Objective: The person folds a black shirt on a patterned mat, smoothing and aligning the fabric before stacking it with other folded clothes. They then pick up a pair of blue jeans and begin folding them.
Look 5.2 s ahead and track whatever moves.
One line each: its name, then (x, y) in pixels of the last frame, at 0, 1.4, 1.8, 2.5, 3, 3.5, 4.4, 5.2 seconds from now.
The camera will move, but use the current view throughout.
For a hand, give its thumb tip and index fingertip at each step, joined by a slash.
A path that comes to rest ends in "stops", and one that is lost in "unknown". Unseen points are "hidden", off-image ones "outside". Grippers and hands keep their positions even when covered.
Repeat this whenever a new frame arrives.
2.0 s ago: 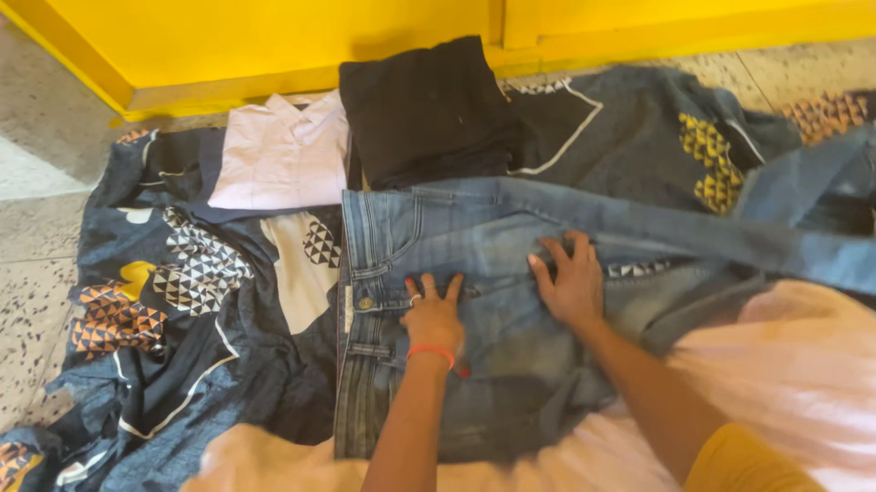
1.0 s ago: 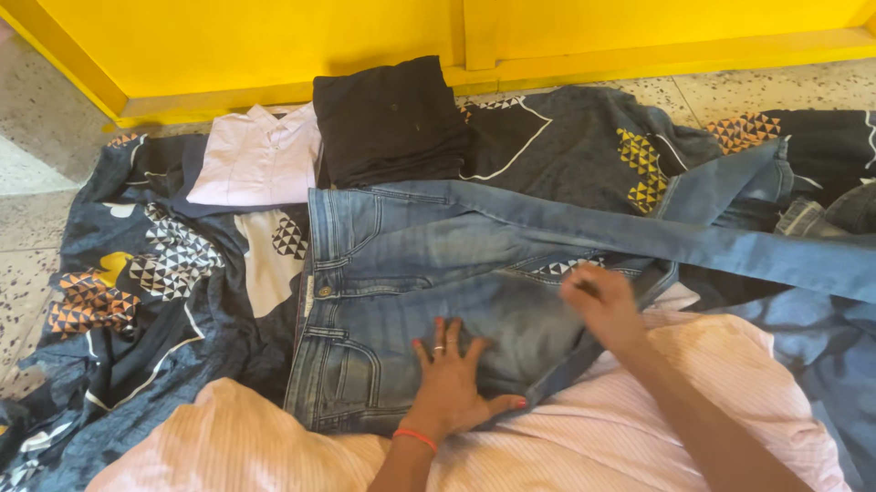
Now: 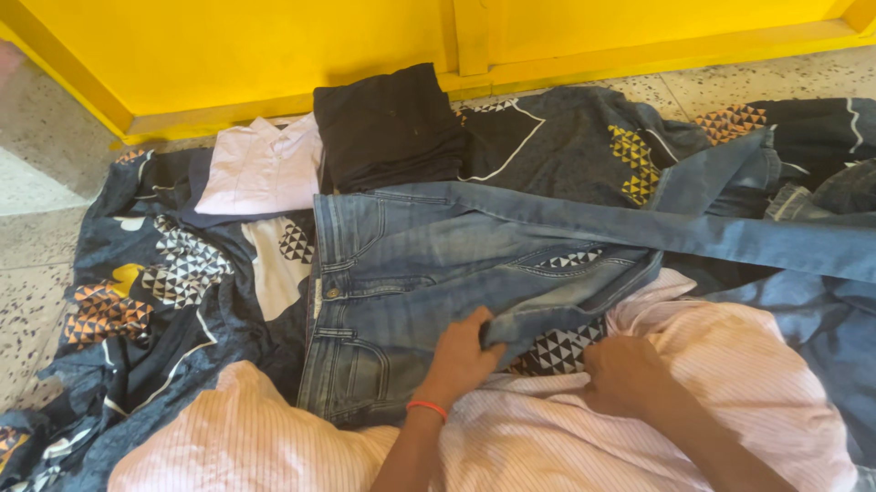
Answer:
blue jeans: (500, 273) (499, 262) (486, 258) (469, 221) (465, 231) (467, 247) stops
left hand: (502, 348)/(493, 326) (415, 272)/(410, 236) (382, 256)/(397, 172) (318, 164)/(305, 146) (479, 332)/(459, 322) (481, 385)/(475, 374) (422, 315)/(381, 291) (467, 382)/(490, 346)
right hand: (587, 385)/(595, 371) (547, 240)/(560, 197) (553, 197)/(547, 177) (548, 150)/(544, 92) (507, 305)/(513, 303) (603, 328)/(607, 306) (497, 276)/(496, 240) (527, 239)/(541, 233)

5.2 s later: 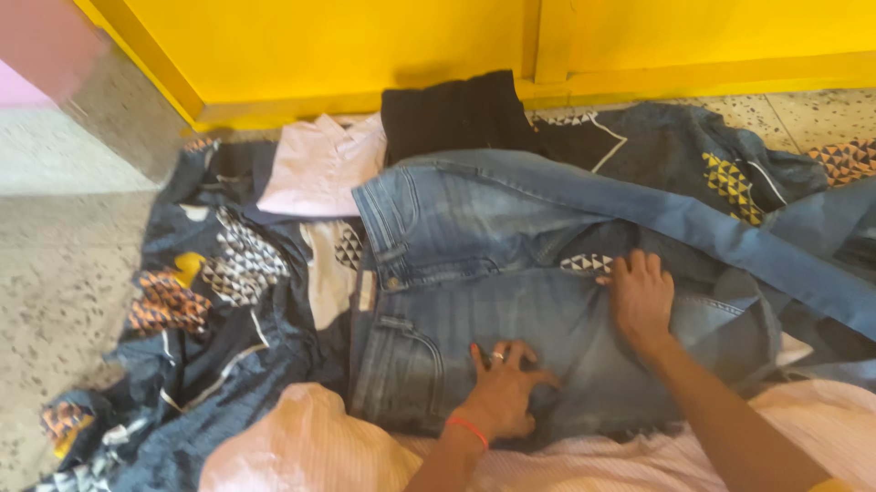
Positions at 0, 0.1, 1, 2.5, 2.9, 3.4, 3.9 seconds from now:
left hand: (524, 427)/(553, 391) (527, 435)/(563, 403) (507, 367)/(486, 318) (453, 306)/(433, 280) (566, 328)/(550, 298) (458, 307)/(436, 282) (452, 303)/(429, 279)
right hand: (601, 276)/(619, 272) (602, 278)/(614, 271) (499, 359)/(496, 318) (544, 320)/(558, 279) (562, 320)/(568, 281) (541, 318)/(561, 287) (590, 318)/(613, 286)

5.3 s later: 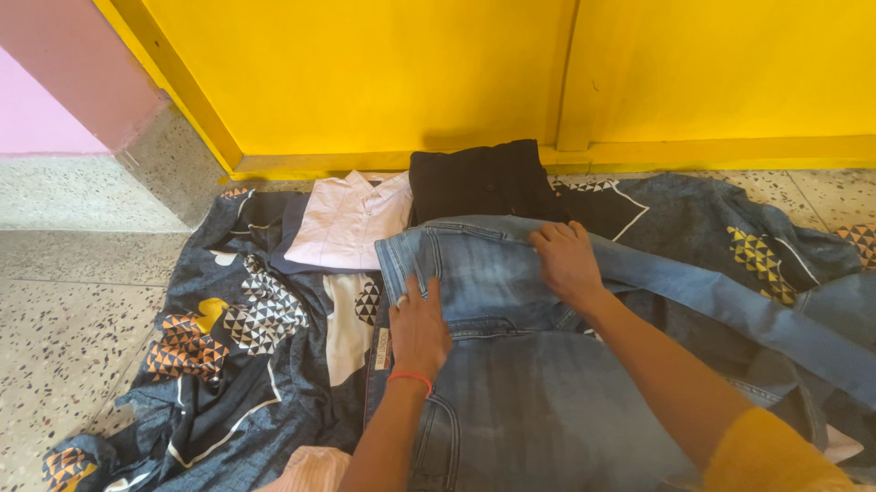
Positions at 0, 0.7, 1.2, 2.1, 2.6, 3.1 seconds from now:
blue jeans: (554, 325) (613, 376) (643, 439) (652, 435) (656, 427) (615, 357)
left hand: (439, 328)/(435, 280) (401, 423)/(424, 393) (402, 463)/(414, 461) outside/(432, 450) (414, 433)/(440, 417) (386, 333)/(402, 323)
right hand: (543, 248)/(533, 239) (663, 406)/(647, 389) outside outside outside/(616, 471) (670, 348)/(656, 324)

